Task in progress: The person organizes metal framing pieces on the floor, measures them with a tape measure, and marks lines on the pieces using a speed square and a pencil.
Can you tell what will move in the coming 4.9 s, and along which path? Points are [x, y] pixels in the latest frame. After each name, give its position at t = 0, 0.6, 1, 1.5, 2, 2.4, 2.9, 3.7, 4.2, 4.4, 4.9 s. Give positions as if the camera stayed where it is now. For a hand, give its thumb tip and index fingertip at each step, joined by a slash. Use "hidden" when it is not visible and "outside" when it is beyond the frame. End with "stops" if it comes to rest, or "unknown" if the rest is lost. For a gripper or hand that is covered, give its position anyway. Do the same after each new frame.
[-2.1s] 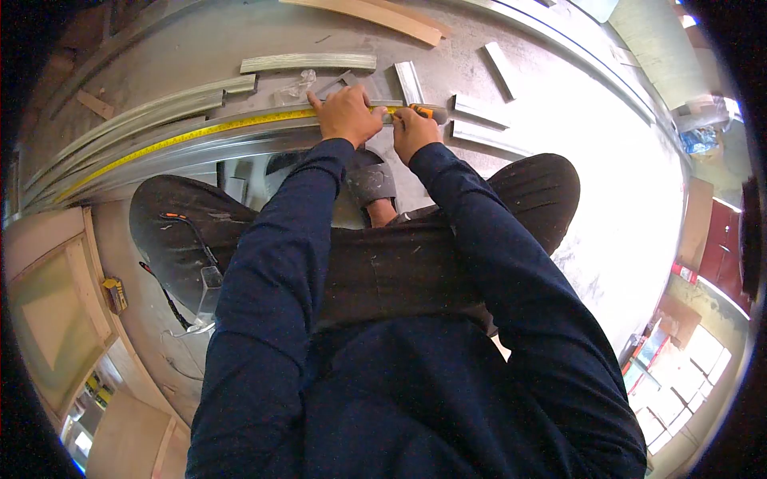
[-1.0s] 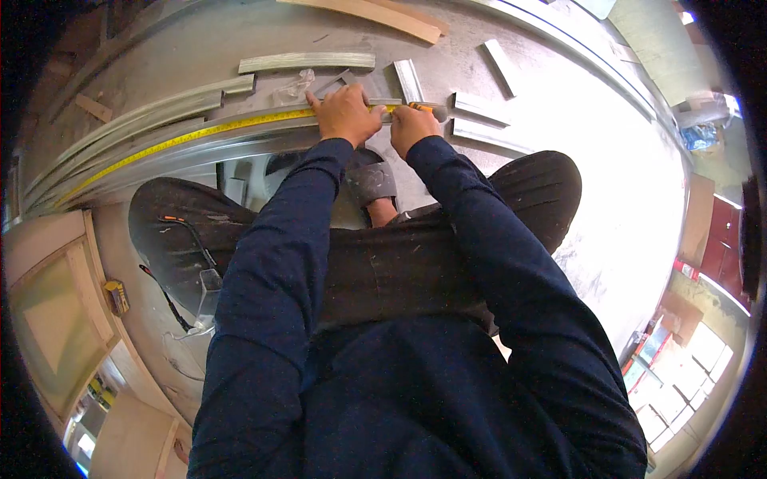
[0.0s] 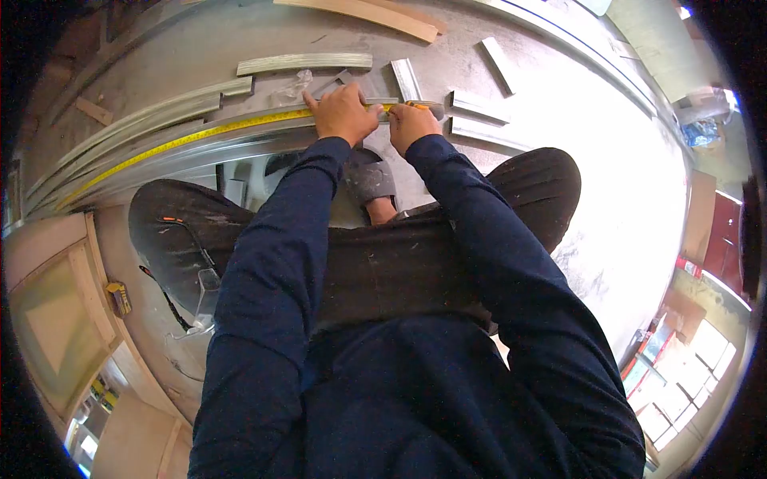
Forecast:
yellow tape measure: [387, 108] [387, 108] [380, 108] [414, 109] [412, 106] [429, 86] [413, 110] [400, 112] [457, 120] [448, 139] [422, 191]
yellow-handled marking tool: [419, 108] [419, 106] [432, 111] [429, 84] hidden hidden hidden hidden hidden hidden hidden
clear safety glasses: [206, 295] [206, 295] [206, 295] [206, 295] [206, 295] [206, 295] [206, 295] [206, 295] [260, 332] [274, 340] [145, 341]
left hand: [376, 107]/[359, 101] [377, 107]/[358, 100] [376, 106]/[358, 99] [378, 108]/[357, 102] [376, 107]/[357, 101] [254, 86]/[234, 114] [241, 120]/[229, 120] [340, 59]/[343, 64] [227, 313]/[223, 319] [287, 331]/[277, 346] [162, 339]/[162, 337]
right hand: [394, 116]/[395, 117] [393, 115]/[396, 116] [390, 120]/[391, 119] [415, 94]/[415, 85] [406, 112]/[415, 102] [414, 100]/[427, 87] [407, 119]/[412, 108] [393, 107]/[393, 107] [446, 86]/[442, 97] [423, 129]/[434, 133] [338, 170]/[347, 152]

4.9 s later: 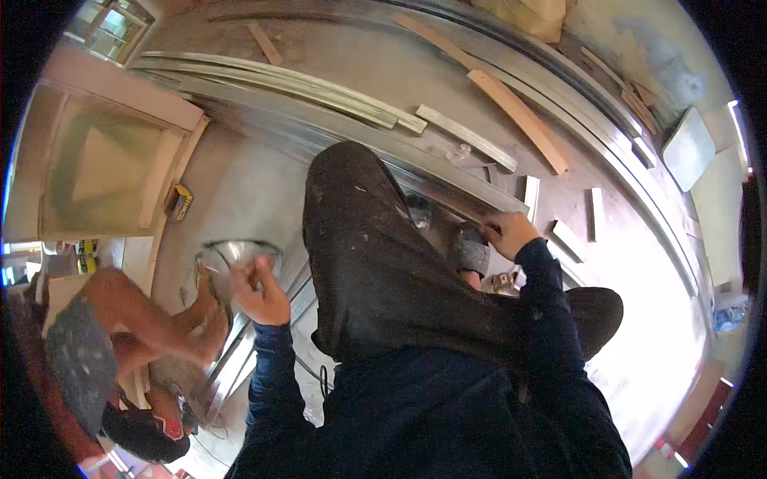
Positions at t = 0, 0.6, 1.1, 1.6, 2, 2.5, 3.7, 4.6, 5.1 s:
yellow-handled marking tool: hidden [433, 214] [420, 230] [408, 245] [409, 286] [420, 228] hidden hidden hidden
clear safety glasses: [240, 254] [381, 207] [351, 265] [371, 301] [343, 324] [345, 304] [376, 289] stops
long metal framing channel: [342, 127] [342, 127] [342, 127] [342, 127] [342, 127] [342, 127] [342, 127] [343, 114] [351, 114]
left hand: [265, 264]/[263, 263] [368, 267]/[322, 252] [322, 303]/[302, 243] [323, 293]/[307, 287] [313, 306]/[313, 308] [297, 276]/[303, 266] [354, 156]/[348, 141] [412, 157]/[407, 144] [421, 158]/[417, 145]
right hand: [482, 236]/[491, 227] [432, 224]/[429, 233] [400, 271]/[405, 259] [413, 282]/[410, 264] [421, 294]/[411, 281] [440, 256]/[426, 233] [479, 166]/[487, 164] [464, 169]/[470, 161] [482, 173]/[482, 172]

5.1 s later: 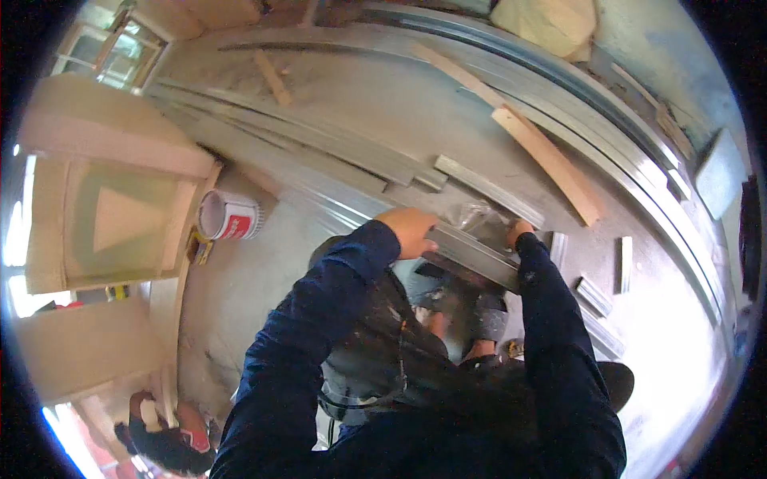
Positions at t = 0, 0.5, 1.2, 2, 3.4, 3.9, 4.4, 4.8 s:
metal speed square: [494, 228] [494, 234] [538, 239] [510, 301] [509, 298] [505, 293] stops
long metal framing channel: [354, 201] [366, 205] [400, 223] [413, 233] [420, 238] [420, 238] [417, 236] [409, 230]
left hand: [434, 246]/[431, 227] [444, 249]/[441, 230] [505, 234]/[510, 204] [486, 277]/[503, 260] [482, 278]/[510, 261] [483, 277]/[510, 263] [484, 277]/[507, 263] [477, 278]/[502, 259]
right hand: [507, 225]/[508, 223] [507, 248]/[513, 241] [555, 265]/[560, 263] [532, 329]/[545, 316] [533, 314]/[538, 310] [534, 305]/[539, 299] [532, 304]/[536, 301] [542, 308]/[544, 302]

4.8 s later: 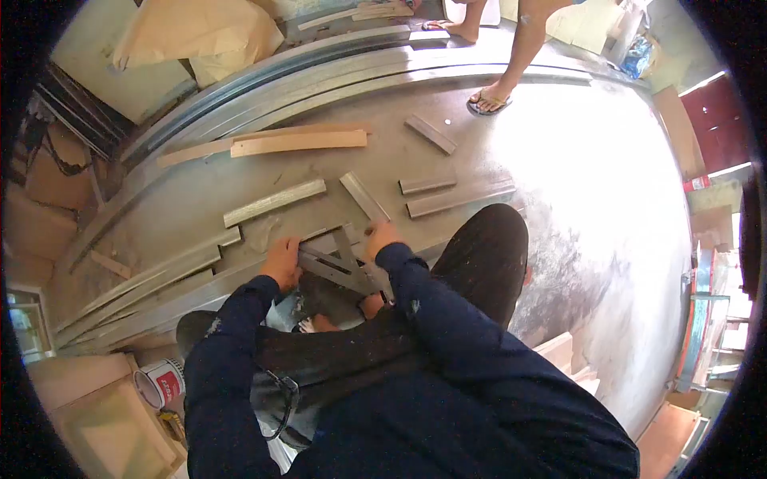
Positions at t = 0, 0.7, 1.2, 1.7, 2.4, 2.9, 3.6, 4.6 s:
yellow-handled marking tool: hidden hidden hidden hidden hidden [367, 223] [348, 226] [365, 210]
metal speed square: [336, 259] [319, 257] [323, 250] [328, 267] [323, 262] [328, 260] stops
long metal framing channel: [222, 285] [219, 289] [195, 295] [210, 295] [215, 272] [218, 270] [219, 278] [216, 278]
left hand: [297, 269]/[297, 240] [289, 266]/[281, 234] [289, 257]/[290, 241] [286, 247]/[287, 238] [288, 260]/[293, 236] [287, 249]/[294, 235] [285, 258]/[295, 233] [285, 259]/[293, 234]
right hand: [368, 237]/[368, 231] [345, 234]/[349, 219] [358, 235]/[359, 213] [352, 246]/[351, 219] [351, 256]/[349, 225] [365, 235]/[364, 219] [337, 230]/[344, 230] [354, 217]/[358, 215]

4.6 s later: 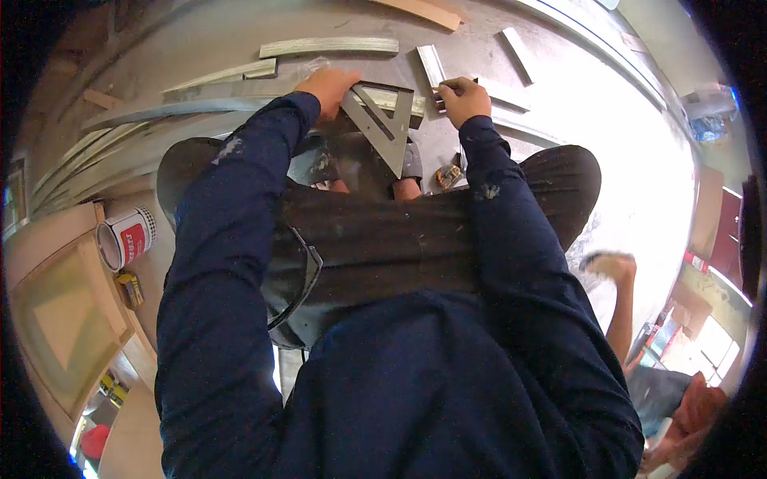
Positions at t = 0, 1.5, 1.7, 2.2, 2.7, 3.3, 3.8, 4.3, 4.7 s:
yellow-handled marking tool: [453, 86] [446, 100] hidden hidden hidden hidden hidden hidden hidden
long metal framing channel: [234, 105] [234, 104] [237, 104] [240, 91] stops
right hand: [439, 87]/[440, 88] [440, 97]/[440, 97] [418, 105]/[422, 114] [409, 122]/[410, 115] [410, 128]/[420, 100] stops

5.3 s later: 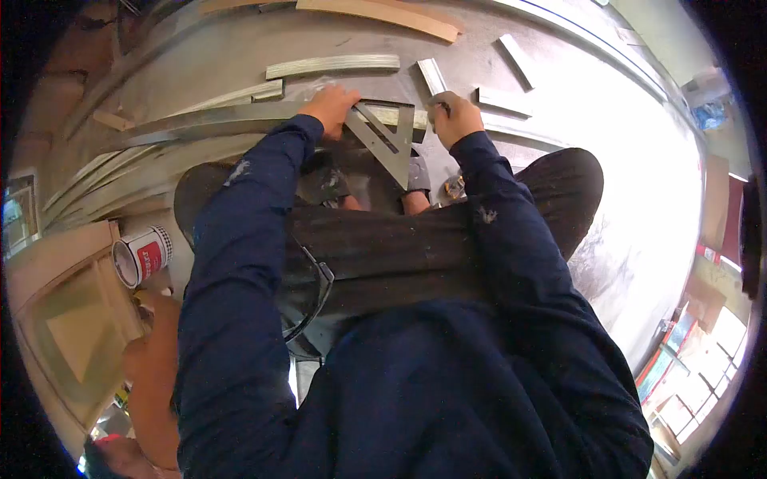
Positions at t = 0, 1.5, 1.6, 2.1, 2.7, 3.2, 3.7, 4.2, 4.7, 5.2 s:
yellow-handled marking tool: [441, 108] hidden hidden hidden hidden hidden [424, 108] [423, 112] [422, 108] hidden
left hand: [335, 128]/[352, 99] [333, 131]/[345, 90] [333, 131]/[343, 86] [334, 135]/[353, 95] [330, 137]/[356, 94] [333, 134]/[353, 100] stops
right hand: [435, 108]/[436, 102] [413, 122]/[413, 127] [411, 129]/[416, 126] [411, 137]/[418, 118] [413, 137]/[418, 119] [412, 133]/[417, 117] [426, 111]/[423, 108] [421, 112]/[419, 113] [425, 114]/[422, 114] [423, 106]/[423, 130]

